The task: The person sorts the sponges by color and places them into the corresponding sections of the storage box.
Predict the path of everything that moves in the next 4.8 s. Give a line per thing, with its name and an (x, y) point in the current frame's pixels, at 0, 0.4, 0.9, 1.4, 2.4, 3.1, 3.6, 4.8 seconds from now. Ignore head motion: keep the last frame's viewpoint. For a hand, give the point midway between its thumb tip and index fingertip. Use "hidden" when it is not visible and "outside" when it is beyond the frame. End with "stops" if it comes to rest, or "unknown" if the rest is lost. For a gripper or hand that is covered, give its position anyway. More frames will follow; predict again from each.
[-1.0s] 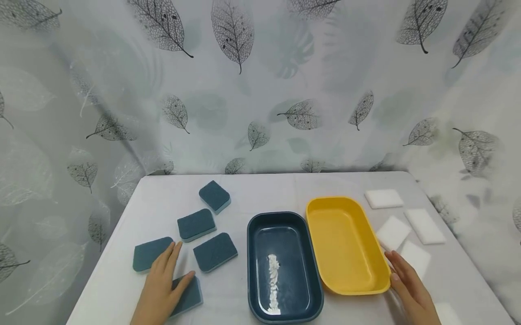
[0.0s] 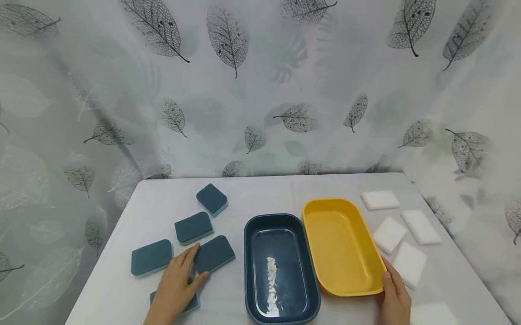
dark teal sponge: (214, 255) (215, 254) (210, 250) (215, 244) (272, 233) (309, 238) (326, 243) (350, 262)
left hand: (206, 259) (207, 259) (202, 256) (207, 251) (265, 240) (303, 238) (319, 242) (343, 262)

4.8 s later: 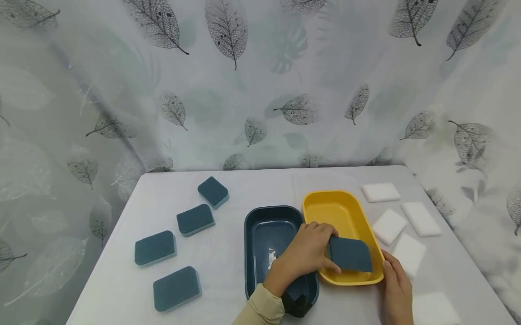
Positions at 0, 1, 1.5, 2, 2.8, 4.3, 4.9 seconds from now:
dark teal sponge: (348, 254) (348, 262) (347, 265) stops
left hand: (342, 254) (341, 263) (339, 262) (337, 258) (312, 231) (199, 203) (189, 212)

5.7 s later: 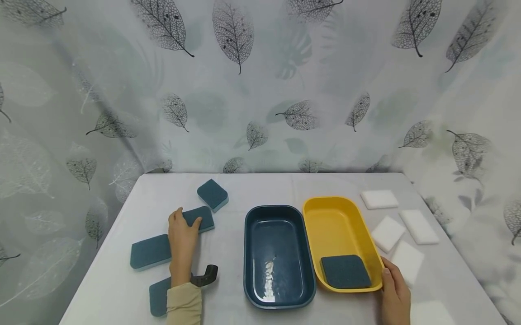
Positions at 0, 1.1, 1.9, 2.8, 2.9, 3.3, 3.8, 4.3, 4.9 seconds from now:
dark teal sponge: (195, 221) (205, 213) (245, 209) (288, 218) (293, 219) (314, 221) (329, 224) (336, 229) (337, 236)
left hand: (191, 214) (197, 207) (238, 204) (283, 209) (288, 210) (308, 212) (323, 215) (334, 219) (336, 225)

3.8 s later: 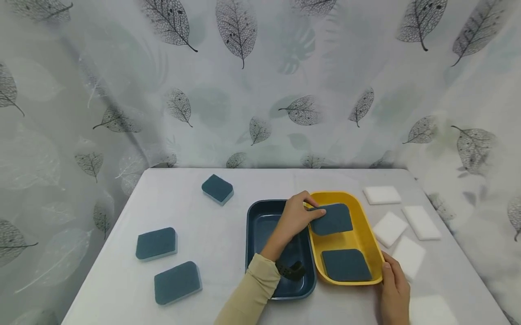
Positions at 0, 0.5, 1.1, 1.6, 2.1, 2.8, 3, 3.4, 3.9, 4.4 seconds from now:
dark teal sponge: (331, 219) (338, 224) (339, 232) (340, 237) stops
left hand: (324, 210) (335, 214) (338, 221) (336, 228) (332, 227) (334, 209) (319, 198) (289, 188) (263, 185) (242, 188)

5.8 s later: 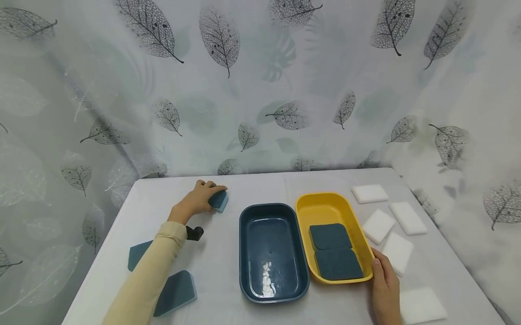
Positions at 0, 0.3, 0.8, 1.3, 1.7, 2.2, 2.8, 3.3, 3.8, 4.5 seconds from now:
dark teal sponge: (214, 198) (220, 194) (239, 189) (267, 188) (288, 191) (308, 194) (322, 200) (324, 207) (324, 212) (323, 214)
left hand: (222, 199) (228, 195) (247, 190) (273, 190) (292, 193) (311, 196) (325, 203) (326, 211) (325, 213) (324, 221)

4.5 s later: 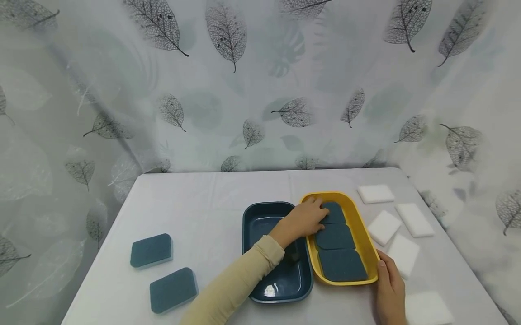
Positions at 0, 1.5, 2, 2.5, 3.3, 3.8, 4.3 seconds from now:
dark teal sponge: (151, 251) (151, 251) (151, 251) (151, 251) (153, 252) (149, 252) (138, 248)
left hand: (329, 221) (252, 226) (191, 233) (127, 244) (142, 245) (135, 251) (126, 250)
right hand: (380, 254) (380, 253) (379, 251) (376, 242) (376, 247) stops

